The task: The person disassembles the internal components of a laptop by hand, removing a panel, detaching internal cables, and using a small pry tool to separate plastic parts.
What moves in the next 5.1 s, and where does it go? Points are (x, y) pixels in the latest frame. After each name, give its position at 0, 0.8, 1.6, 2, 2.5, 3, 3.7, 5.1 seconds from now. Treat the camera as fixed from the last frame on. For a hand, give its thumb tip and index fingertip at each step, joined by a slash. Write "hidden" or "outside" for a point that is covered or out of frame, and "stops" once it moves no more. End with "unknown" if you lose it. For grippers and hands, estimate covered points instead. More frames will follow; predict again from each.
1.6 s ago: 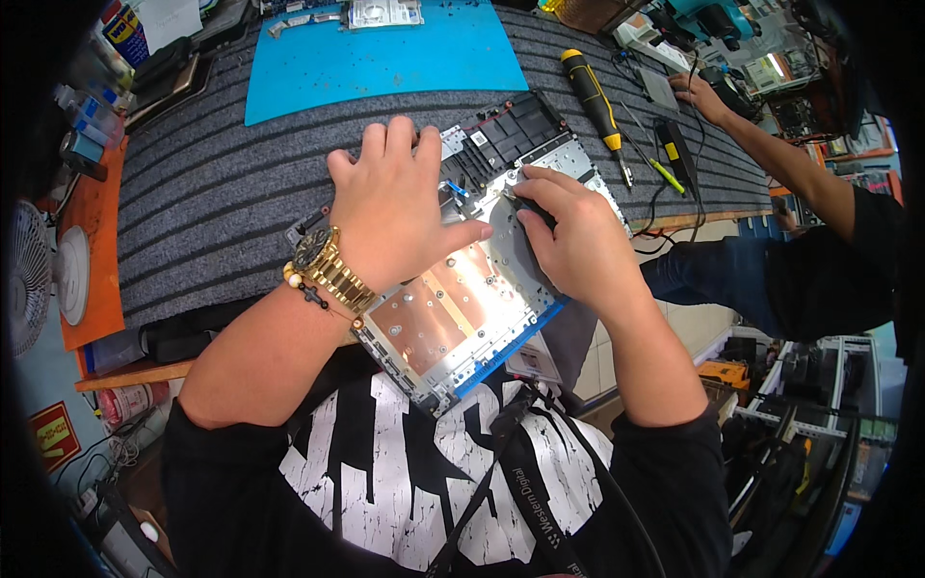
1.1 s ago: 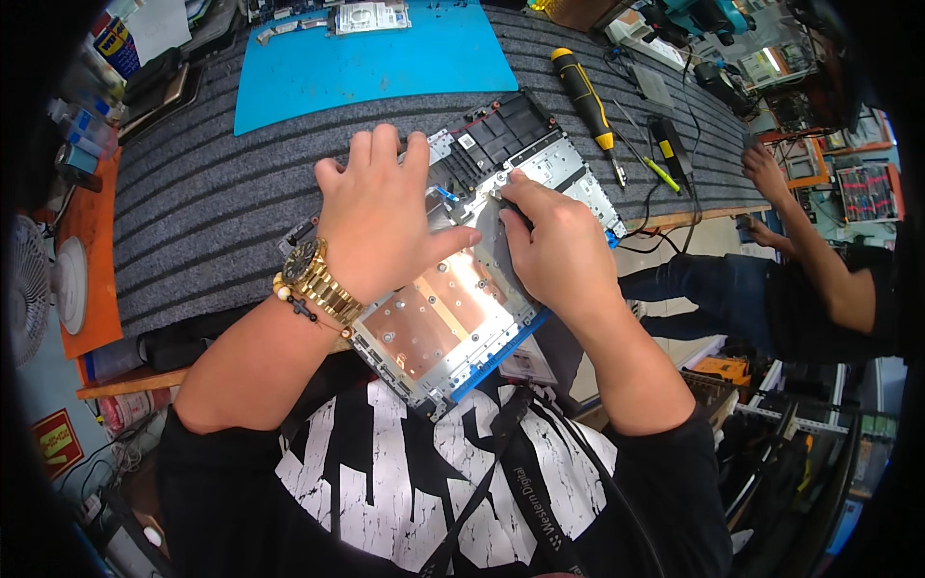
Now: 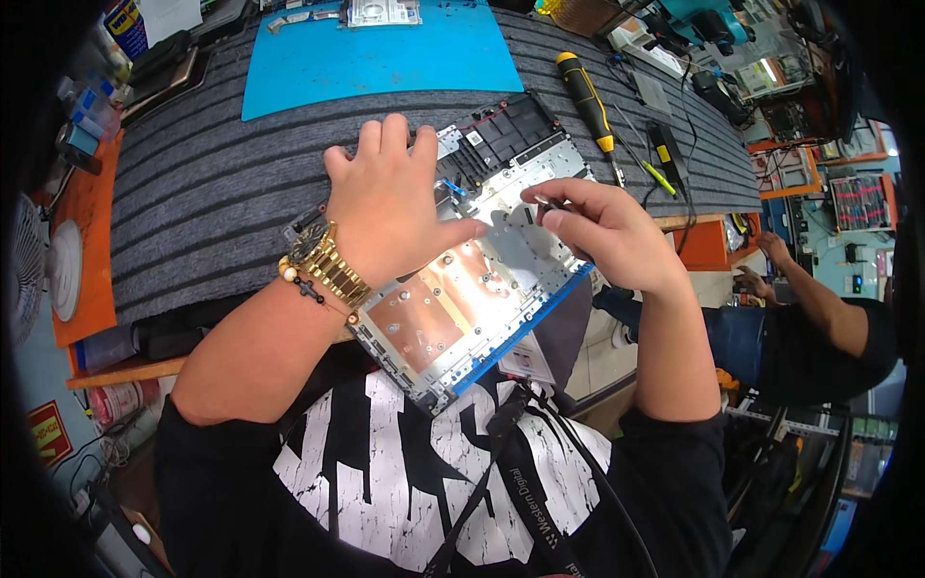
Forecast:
laptop top case with silver keyboard backplate: (449, 253) (448, 251) (439, 243) (435, 243) stops
blue and black handled pry tool: (585, 231) (601, 209) (616, 246) (602, 233) (662, 171) (595, 183) (562, 217) (548, 215)
left hand: (469, 226)/(422, 147) (460, 226)/(424, 132) (435, 247)/(424, 124) (427, 235)/(421, 123) (432, 224)/(421, 126) (445, 223)/(420, 118) stops
right hand: (547, 229)/(526, 200) (568, 193)/(572, 167) (591, 232)/(594, 206) (580, 219)/(573, 182) (703, 138)/(666, 154) (588, 156)/(584, 143) (524, 215)/(509, 191) (520, 208)/(500, 186)

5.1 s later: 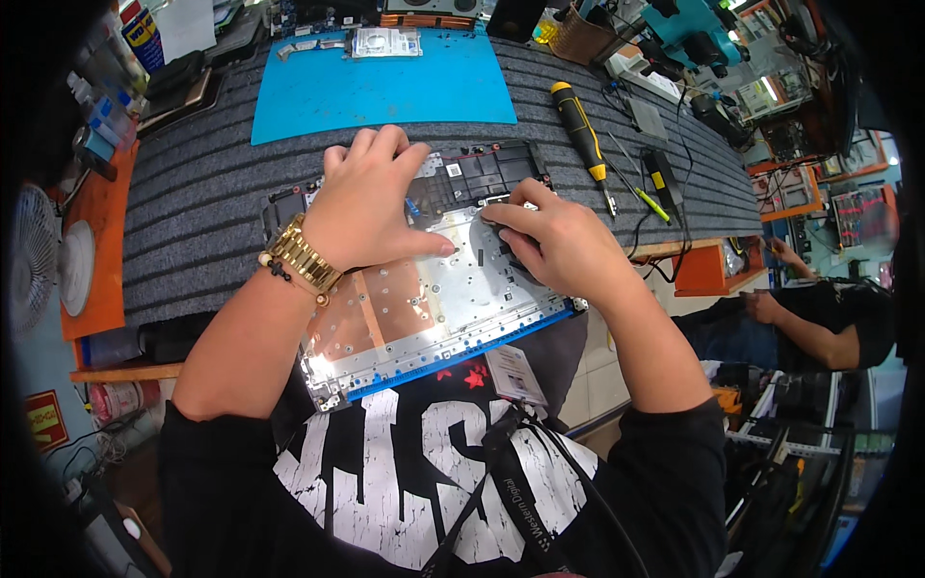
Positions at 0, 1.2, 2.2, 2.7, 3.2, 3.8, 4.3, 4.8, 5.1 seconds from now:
blue and black handled pry tool: (538, 243) (567, 230) (560, 244) (555, 244) (560, 238) (562, 238) (548, 253) (560, 224) (563, 197)
right hand: (511, 236)/(491, 215) (534, 224)/(520, 205) (527, 241)/(513, 223) (521, 239)/(509, 223) (525, 239)/(512, 220) (527, 238)/(510, 221) (515, 240)/(508, 226) (523, 228)/(508, 212) (531, 219)/(505, 206)

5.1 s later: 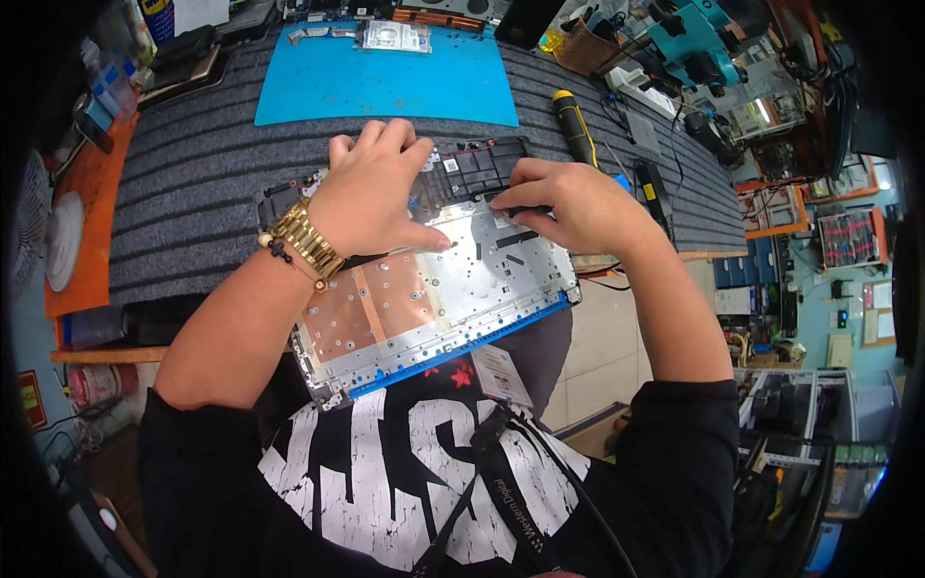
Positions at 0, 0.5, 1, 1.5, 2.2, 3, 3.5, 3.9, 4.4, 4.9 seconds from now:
blue and black handled pry tool: (559, 201) (561, 191) (554, 222) (554, 229) (540, 249) (557, 222) (555, 222) (565, 256) (563, 231) (625, 199)
right hand: (527, 221)/(503, 206) (525, 224)/(500, 210) (517, 218)/(499, 207) (517, 230)/(510, 214) (508, 233)/(504, 218) (512, 233)/(499, 215) (510, 212)/(496, 199) (525, 230)/(508, 222) (526, 224)/(521, 205) (649, 152)/(618, 163)

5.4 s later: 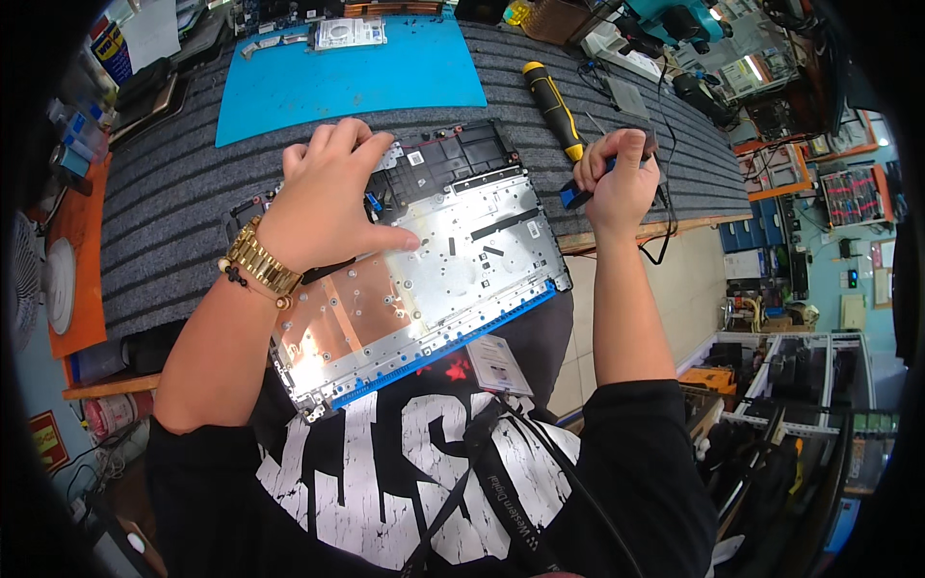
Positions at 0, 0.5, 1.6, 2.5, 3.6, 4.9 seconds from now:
blue and black handled pry tool: (604, 169) (548, 221) (533, 225) (537, 221) (520, 241) (544, 214)
right hand: (630, 128)/(605, 142) (506, 224)/(497, 198) (495, 224)/(485, 202) (505, 220)/(489, 198) (485, 220)/(482, 200) (505, 205)/(483, 187)

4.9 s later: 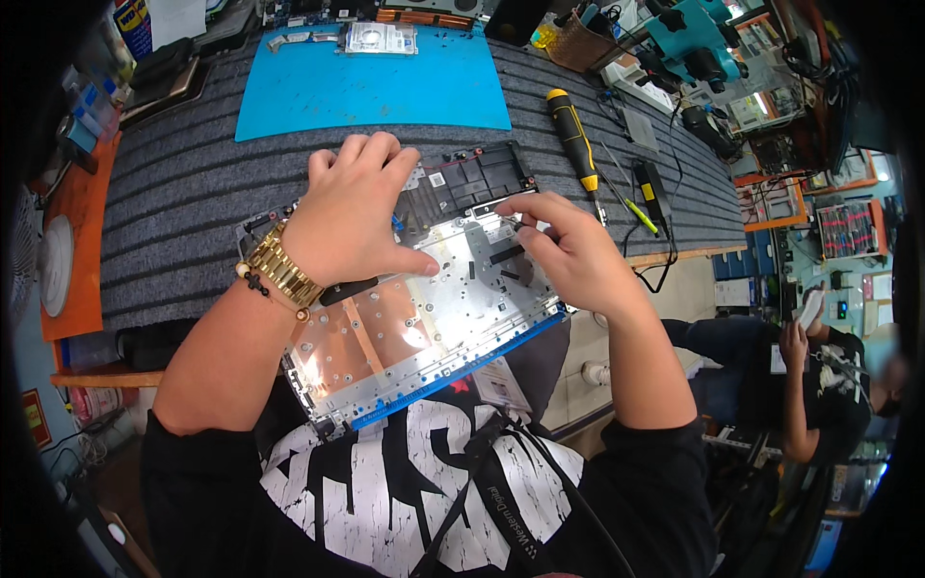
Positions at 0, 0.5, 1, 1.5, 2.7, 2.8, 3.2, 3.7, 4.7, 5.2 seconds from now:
blue and black handled pry tool: (558, 241) (567, 235) (564, 239) (562, 236) (545, 253) (542, 252) (554, 238) (624, 198) (583, 233) (558, 253)
left hand: (420, 271)/(408, 159) (419, 275)/(408, 157) (417, 275)/(409, 159) (415, 270)/(409, 160) (467, 268)/(454, 159) (465, 272)/(451, 153) (466, 271)/(450, 149) (465, 268)/(449, 149) (443, 272)/(450, 151) (448, 278)/(454, 154)
right hand: (522, 231)/(500, 210) (536, 227)/(534, 200) (532, 235)/(521, 214) (532, 233)/(520, 214) (515, 235)/(511, 218) (513, 234)/(510, 218) (517, 231)/(515, 210) (657, 159)/(628, 145) (558, 216)/(558, 196) (526, 247)/(518, 224)

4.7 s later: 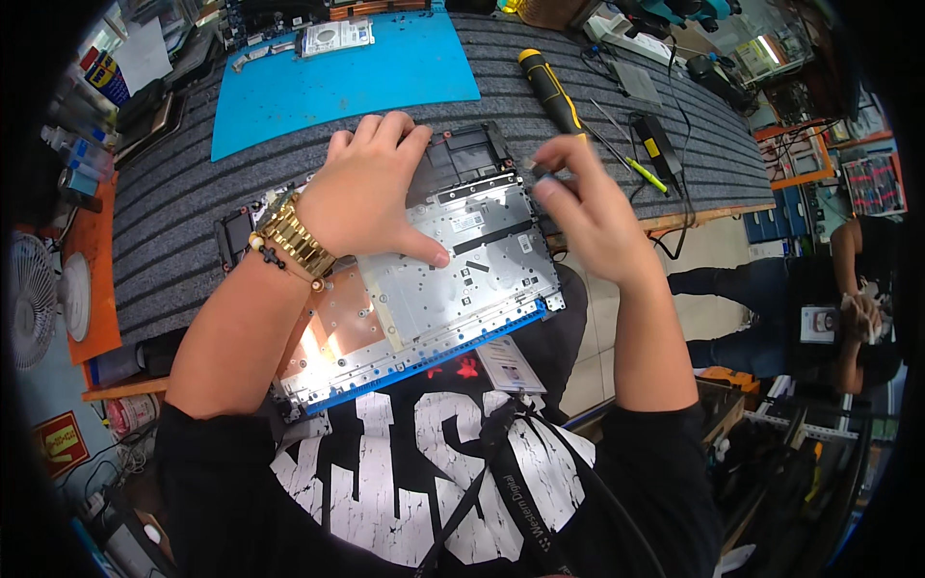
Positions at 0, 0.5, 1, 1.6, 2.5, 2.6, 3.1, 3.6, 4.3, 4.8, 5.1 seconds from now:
blue and black handled pry tool: (571, 198) (547, 223) (547, 221) (528, 243) (561, 178) (561, 180) (557, 193) (565, 203) (570, 214) stops
left hand: (430, 256)/(421, 132) (435, 262)/(425, 134) (434, 264)/(426, 132) (434, 265)/(427, 133) (438, 262)/(427, 136) (439, 262)/(426, 135) (440, 260)/(425, 135) (440, 258)/(425, 134) (442, 259)/(424, 134) (446, 259)/(424, 133) (453, 253)/(427, 131)
right hand: (540, 183)/(538, 161) (511, 220)/(501, 197) (510, 217)/(499, 195) (498, 217)/(493, 195) (516, 209)/(494, 194) (515, 211)/(493, 196) (518, 212)/(493, 192) (527, 214)/(521, 193) stops

